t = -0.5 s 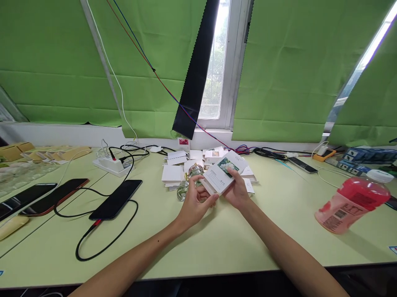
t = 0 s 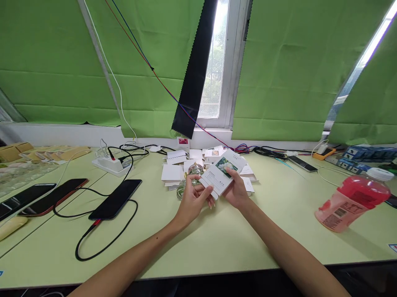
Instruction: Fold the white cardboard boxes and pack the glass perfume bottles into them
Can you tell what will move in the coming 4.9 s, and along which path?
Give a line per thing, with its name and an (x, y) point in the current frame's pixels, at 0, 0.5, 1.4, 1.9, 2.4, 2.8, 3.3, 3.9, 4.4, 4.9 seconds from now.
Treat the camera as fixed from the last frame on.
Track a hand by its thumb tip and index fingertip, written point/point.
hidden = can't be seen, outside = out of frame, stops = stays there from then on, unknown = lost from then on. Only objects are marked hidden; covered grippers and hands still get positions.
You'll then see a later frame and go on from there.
white perfume box with green flower picture: (223, 172) (222, 172) (222, 173) (222, 173) (223, 173) (222, 173) (222, 173) (223, 169) (224, 168) (238, 159)
left hand: (214, 185)/(200, 181) (213, 185)/(199, 184) (209, 181)/(197, 182) (210, 182)/(201, 177) (219, 197)/(207, 173) (219, 196)/(207, 174) (219, 195)/(208, 174) (214, 188)/(206, 171) (206, 183)/(203, 179) (209, 193)/(212, 196)

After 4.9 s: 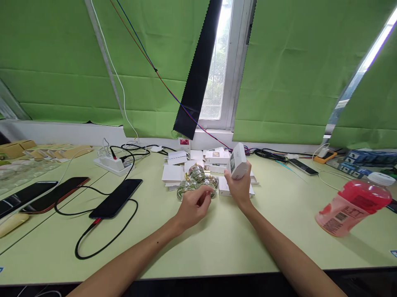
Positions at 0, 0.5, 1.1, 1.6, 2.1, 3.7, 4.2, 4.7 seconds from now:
white perfume box with green flower picture: (238, 161) (232, 163) (235, 170) (232, 162) (237, 163) (236, 175) (235, 176) (234, 177)
left hand: (209, 194)/(212, 197) (210, 202)/(218, 204) (211, 203)/(218, 205) (211, 203)/(218, 207) (211, 204)/(219, 207) (212, 205)/(218, 210) (201, 189)/(208, 190) (179, 171)/(173, 164)
right hand: (225, 170)/(239, 158) (236, 174)/(233, 158) (239, 179)/(232, 165) (237, 170)/(237, 162) (232, 165)/(246, 162) (245, 164)/(243, 169) unknown

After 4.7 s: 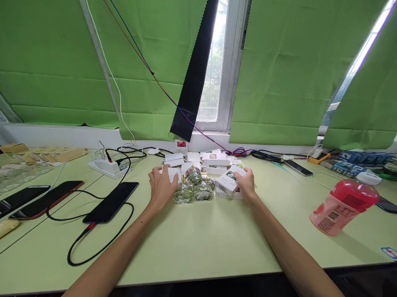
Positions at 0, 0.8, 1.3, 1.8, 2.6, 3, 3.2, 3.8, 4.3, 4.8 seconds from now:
white cardboard box with open flaps: (171, 174) (170, 176) (170, 176) (170, 174) (170, 173) (170, 173) (170, 173) (170, 170) (170, 167) (169, 163)
left hand: (176, 174)/(170, 166) (169, 177)/(162, 170) (166, 178)/(162, 172) (165, 175)/(162, 169) (164, 173)/(162, 166) (165, 173)/(162, 166) (164, 172)/(162, 166) (164, 171)/(162, 164) (166, 169)/(165, 161) (166, 167)/(160, 160)
right hand: (235, 172)/(240, 166) (232, 175)/(240, 167) (233, 175)/(239, 167) (233, 174)/(238, 166) (231, 175)/(234, 167) (230, 175)/(232, 168) (230, 175)/(232, 168) (229, 176)/(230, 170) stops

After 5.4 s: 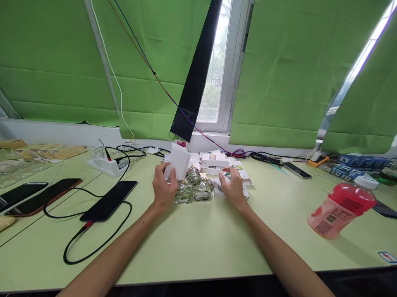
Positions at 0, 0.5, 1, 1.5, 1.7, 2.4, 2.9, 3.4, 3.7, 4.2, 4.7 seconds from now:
white cardboard box with open flaps: (177, 163) (178, 161) (181, 162) (186, 164) (187, 164) (194, 176) (195, 178) (194, 174) (193, 173) (198, 173) (201, 175)
left hand: (173, 170)/(169, 163) (172, 171)/(167, 166) (175, 173)/(172, 169) (178, 175)/(174, 173) (178, 175)/(175, 173) (181, 178)/(179, 177) (186, 179)/(186, 176) (183, 176)/(183, 173) (179, 175)/(175, 171) (185, 178)/(182, 173) (196, 185)/(198, 184)
right hand: (221, 172)/(222, 172) (214, 176)/(213, 174) (205, 184)/(207, 169) (203, 185)/(206, 169) (203, 185)/(204, 173) (200, 189)/(196, 181) (198, 191)/(195, 184) (201, 188)/(200, 178) (207, 179)/(211, 170) (208, 177)/(210, 171) (209, 180)/(214, 169)

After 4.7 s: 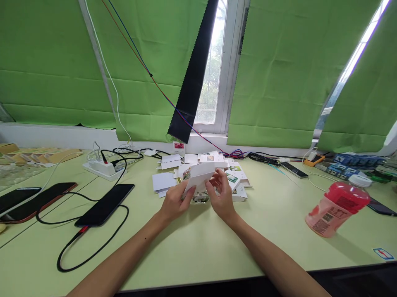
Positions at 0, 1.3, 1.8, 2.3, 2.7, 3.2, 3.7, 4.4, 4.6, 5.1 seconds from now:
white cardboard box with open flaps: (198, 177) (194, 189) (193, 190) (193, 190) stops
left hand: (194, 188)/(196, 186) (198, 197)/(200, 178) (199, 198)/(200, 177) (200, 199)/(201, 178) (201, 200)/(202, 178) (201, 201)/(204, 179) (202, 202)/(207, 185) stops
right hand: (207, 182)/(212, 171) (194, 199)/(202, 174) stops

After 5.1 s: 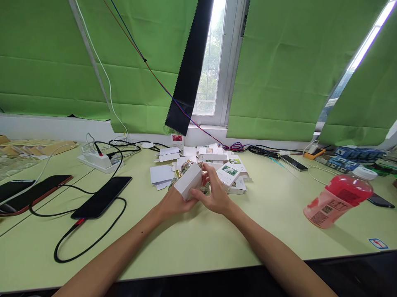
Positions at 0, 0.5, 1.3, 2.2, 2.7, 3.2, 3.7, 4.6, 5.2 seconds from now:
left hand: (200, 194)/(205, 181) (200, 193)/(208, 181) (195, 193)/(200, 188) (194, 187)/(198, 187) (195, 188)/(198, 187) (194, 189)/(198, 187) (195, 188)/(201, 184) stops

